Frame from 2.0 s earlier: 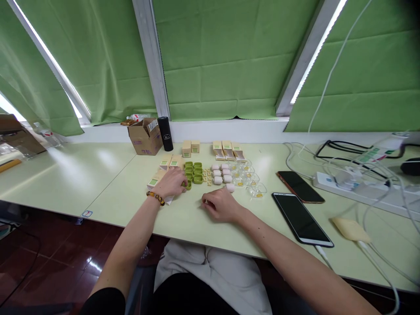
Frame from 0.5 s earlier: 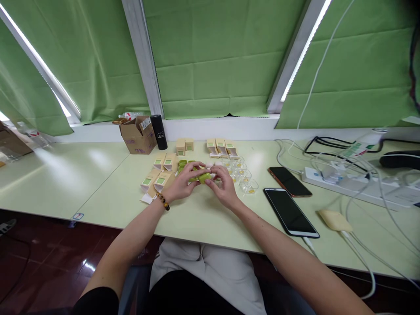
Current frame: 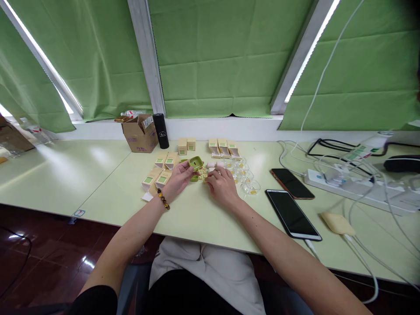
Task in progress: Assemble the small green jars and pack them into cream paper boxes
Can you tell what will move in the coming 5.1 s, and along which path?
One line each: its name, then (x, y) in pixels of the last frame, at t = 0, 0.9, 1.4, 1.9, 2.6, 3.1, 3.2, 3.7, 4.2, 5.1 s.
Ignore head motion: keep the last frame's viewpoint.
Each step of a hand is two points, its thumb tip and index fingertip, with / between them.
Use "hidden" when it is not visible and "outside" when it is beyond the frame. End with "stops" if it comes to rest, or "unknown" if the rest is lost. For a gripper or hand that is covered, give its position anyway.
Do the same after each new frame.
green plastic jar lid: (196, 164) (194, 164) (193, 163) (194, 165) (202, 171) (204, 175) (204, 176) (205, 178) (205, 178) (207, 173)
small cream ring-shaped stem: hidden (205, 178) (210, 180) (209, 180) (213, 173) hidden hidden hidden hidden (201, 172)
left hand: (195, 168)/(199, 163) (194, 168)/(194, 160) (194, 167)/(194, 162) (195, 167)/(195, 164) (201, 174)/(203, 164) (205, 181)/(208, 170) (205, 182)/(208, 171) (206, 185)/(207, 173) (205, 184)/(206, 174) (202, 172)/(199, 170)
right hand: (209, 181)/(205, 183) (208, 182)/(205, 183) (208, 176)/(212, 177) (209, 180)/(212, 178) (213, 173)/(212, 169) (211, 176)/(206, 176) (211, 176)/(207, 177) (210, 177)/(206, 180) (208, 178)/(205, 180) (207, 179)/(209, 168)

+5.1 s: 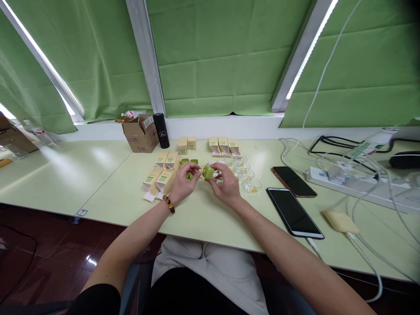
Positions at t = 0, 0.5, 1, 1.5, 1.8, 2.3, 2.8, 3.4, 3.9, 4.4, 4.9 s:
right hand: (208, 177)/(210, 167) (207, 179)/(207, 169) (206, 178)/(207, 168) (207, 177)/(209, 167) (208, 177)/(209, 165) (208, 178)/(208, 165) (209, 179)/(203, 173) (209, 179)/(201, 173) (209, 179)/(203, 174) (209, 179)/(202, 172) (208, 181)/(211, 163)

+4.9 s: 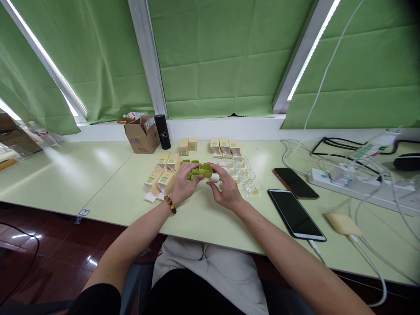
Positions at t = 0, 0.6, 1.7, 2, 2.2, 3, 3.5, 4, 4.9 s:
green plastic jar lid: (205, 171) (206, 173) (196, 167) (196, 167) (196, 167) (198, 169) (200, 171) (201, 172) (204, 174)
small cream ring-shaped stem: hidden hidden (190, 170) hidden hidden hidden hidden (195, 173) (197, 174)
white plastic jar insert: hidden hidden hidden (224, 185) (224, 185) (216, 171) (212, 174) (211, 171) (211, 175)
left hand: (204, 175)/(202, 166) (197, 169)/(200, 176) (201, 175)/(194, 162) (201, 175)/(193, 163) (201, 176)/(193, 163) (203, 178)/(195, 165) (205, 179)/(198, 165) (205, 180)/(201, 166) (207, 181)/(204, 169)
right hand: (209, 182)/(212, 165) (207, 180)/(206, 168) (226, 175)/(222, 171) (226, 186)/(225, 181) (224, 183)/(223, 181) (217, 171)/(214, 167) (207, 180)/(208, 168) (209, 172)/(212, 167) (211, 171)/(207, 169)

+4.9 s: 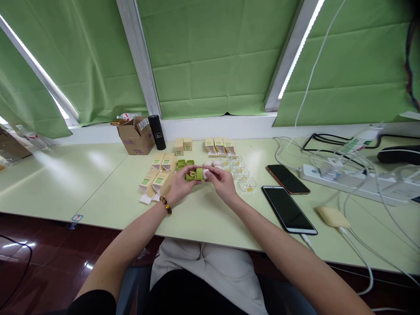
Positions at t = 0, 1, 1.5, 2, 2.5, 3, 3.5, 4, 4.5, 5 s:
right hand: (205, 171)/(201, 168) (199, 180)/(202, 169) (203, 179)/(198, 171) (205, 178)/(197, 171) (204, 179)/(196, 170) (203, 179)/(197, 171) (205, 179)/(199, 169) (203, 179)/(196, 168) (202, 179)/(201, 166) (205, 170)/(209, 165)

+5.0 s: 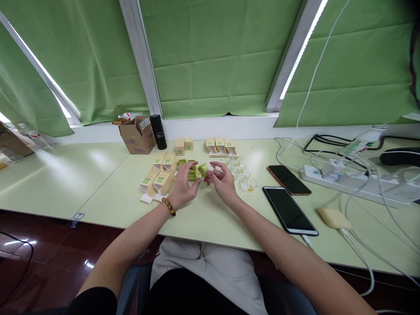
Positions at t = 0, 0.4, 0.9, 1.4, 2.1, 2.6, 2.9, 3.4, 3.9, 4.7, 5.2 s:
green plastic jar lid: (202, 170) (194, 166) (185, 164) (184, 164) (182, 163) (182, 162) (185, 162) (196, 167) (198, 169) (202, 168) (202, 169)
small cream ring-shaped stem: (198, 173) hidden hidden hidden hidden hidden hidden (189, 169) (191, 167) (193, 168) hidden
white plastic jar insert: (201, 172) (199, 169) (193, 163) (192, 163) (186, 160) (187, 161) (191, 161) (201, 168) (203, 170) hidden hidden
clear jar body with yellow sticker: (249, 185) (249, 185) (246, 185) (233, 177) (207, 170) (205, 172) (203, 172) (207, 170) (207, 171) (207, 171) (204, 172)
left hand: (201, 179)/(198, 164) (198, 169)/(197, 164) (189, 164)/(189, 166) (188, 164)/(188, 166) (182, 162)/(183, 163) (185, 164)/(184, 159) (188, 168)/(184, 157) (197, 174)/(194, 161) (198, 174)/(194, 160) (200, 175)/(193, 159) (204, 178)/(197, 163)
right hand: (206, 170)/(210, 165) (214, 165)/(212, 165) (247, 175)/(245, 176) (235, 180)/(237, 183) (212, 163)/(211, 164) (198, 176)/(207, 161) (197, 178)/(204, 163) (208, 164)/(206, 168) (209, 164)/(206, 168) (210, 165)/(207, 167) (207, 167)/(209, 162)

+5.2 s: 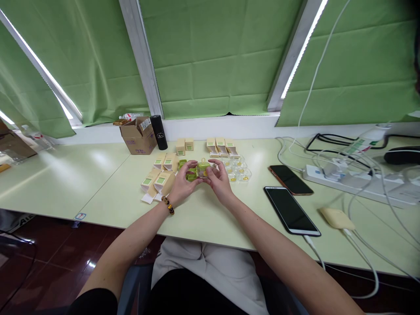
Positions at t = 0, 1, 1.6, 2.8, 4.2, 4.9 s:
green plastic jar lid: (203, 169) (202, 168) (201, 167) (202, 166) (205, 187) (204, 188)
clear jar body with yellow sticker: (204, 172) (204, 171) (204, 171) (202, 171) (205, 193) (204, 194)
cream paper box with green label: (212, 146) (212, 146) (212, 146) (212, 146) (211, 145) (200, 147)
left hand: (205, 178)/(198, 163) (203, 176)/(199, 163) (200, 175)/(196, 164) (197, 170)/(195, 164) (206, 196)/(210, 183) (187, 161)/(188, 158)
right hand: (207, 167)/(209, 162) (206, 171)/(206, 163) (200, 176)/(202, 160) (206, 172)/(212, 161) (209, 156)/(213, 159) (207, 157)/(202, 154)

